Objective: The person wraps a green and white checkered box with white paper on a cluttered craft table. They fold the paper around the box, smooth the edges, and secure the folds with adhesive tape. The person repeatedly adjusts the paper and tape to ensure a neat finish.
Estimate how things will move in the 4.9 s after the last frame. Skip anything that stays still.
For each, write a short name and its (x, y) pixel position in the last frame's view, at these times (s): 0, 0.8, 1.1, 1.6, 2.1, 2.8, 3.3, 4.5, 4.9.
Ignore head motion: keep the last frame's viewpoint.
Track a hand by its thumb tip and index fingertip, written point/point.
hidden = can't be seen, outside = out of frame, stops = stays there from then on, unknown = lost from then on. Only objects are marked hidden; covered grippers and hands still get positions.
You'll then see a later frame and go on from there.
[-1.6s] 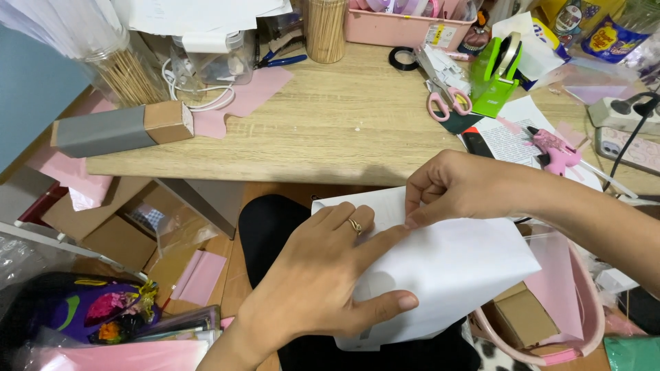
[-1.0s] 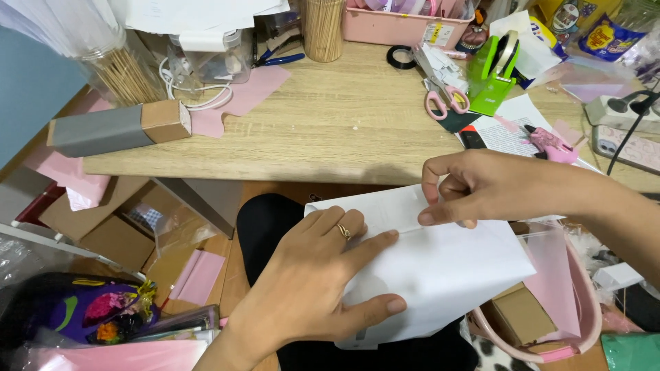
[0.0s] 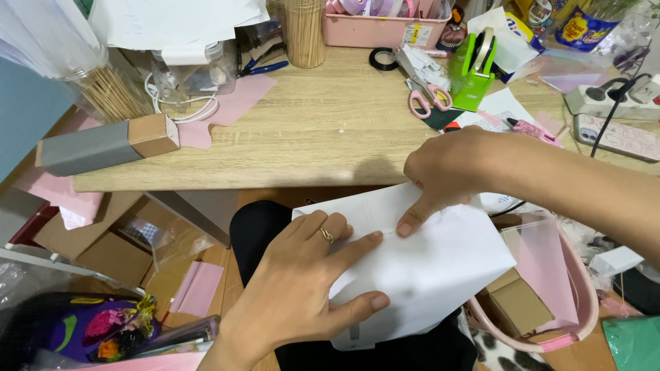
green checkered box wrapped in white paper: (402, 264) (388, 259) (384, 264) (360, 258) (407, 159) (439, 218) (420, 246) (426, 304) (422, 312)
left hand: (388, 296)/(378, 237) (374, 282)/(356, 235) (372, 299)/(362, 177) (279, 287)/(291, 163) (210, 252)/(226, 211) (382, 327)/(377, 338) (369, 335)/(324, 265) outside/(376, 338) outside/(369, 351)
right hand: (401, 239)/(441, 197) (459, 196)/(461, 192) (472, 309)/(444, 247) (486, 285)/(456, 234) (541, 265)/(516, 227) (496, 247)/(544, 177) (461, 273)/(461, 246) (501, 340)/(485, 298) (494, 330)/(482, 317)

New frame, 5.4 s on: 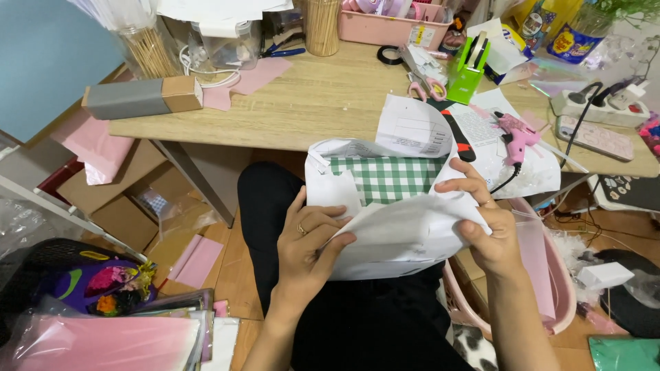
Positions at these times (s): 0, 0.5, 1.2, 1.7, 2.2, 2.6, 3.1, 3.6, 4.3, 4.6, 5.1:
green checkered box wrapped in white paper: (390, 209) (389, 207) (386, 199) (383, 197) (391, 198) (393, 203) (391, 199) (391, 201) (374, 158) (371, 146) (368, 151)
left hand: (353, 233)/(350, 232) (352, 218)/(349, 213) (355, 188)/(350, 180) (379, 205)/(392, 179) (428, 233)/(419, 196) (427, 250)/(418, 213) (423, 246)/(416, 209) (422, 247)/(413, 209) (396, 184)/(397, 154) (391, 176)/(393, 145) (394, 190)/(390, 163)
right hand: (463, 222)/(453, 233) (458, 210)/(459, 203) (443, 180)/(448, 172) (446, 192)/(430, 186) (451, 197)/(420, 184) (432, 151)/(410, 104) (461, 160)/(425, 109) (426, 156)/(425, 171) (492, 91)/(486, 88) (493, 67)/(495, 67) (486, 52)/(506, 55)

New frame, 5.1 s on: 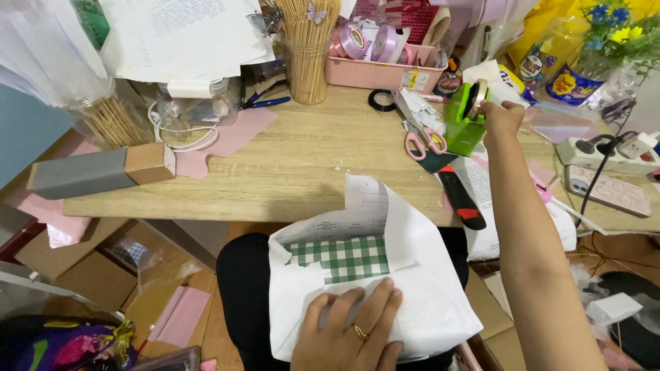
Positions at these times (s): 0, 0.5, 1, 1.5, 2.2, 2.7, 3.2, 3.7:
green checkered box wrapped in white paper: (366, 276) (365, 284) (368, 312) (374, 331) (379, 331) (377, 332) (378, 326) (380, 321)
piece of clear adhesive tape: hidden hidden (477, 125) (405, 327) (399, 320) (397, 316) (409, 312) hidden
left hand: (402, 341)/(395, 293) (401, 349)/(396, 301) outside/(401, 329) outside/(412, 350) outside/(416, 352) outside/(414, 354) outside/(413, 352) outside/(413, 351)
right hand: (483, 103)/(505, 105) (467, 133)/(471, 137) (483, 129)/(486, 134) (411, 335)/(423, 345) (410, 330)/(427, 341) (404, 325)/(427, 334) (419, 313)/(465, 289) (450, 307)/(495, 301)

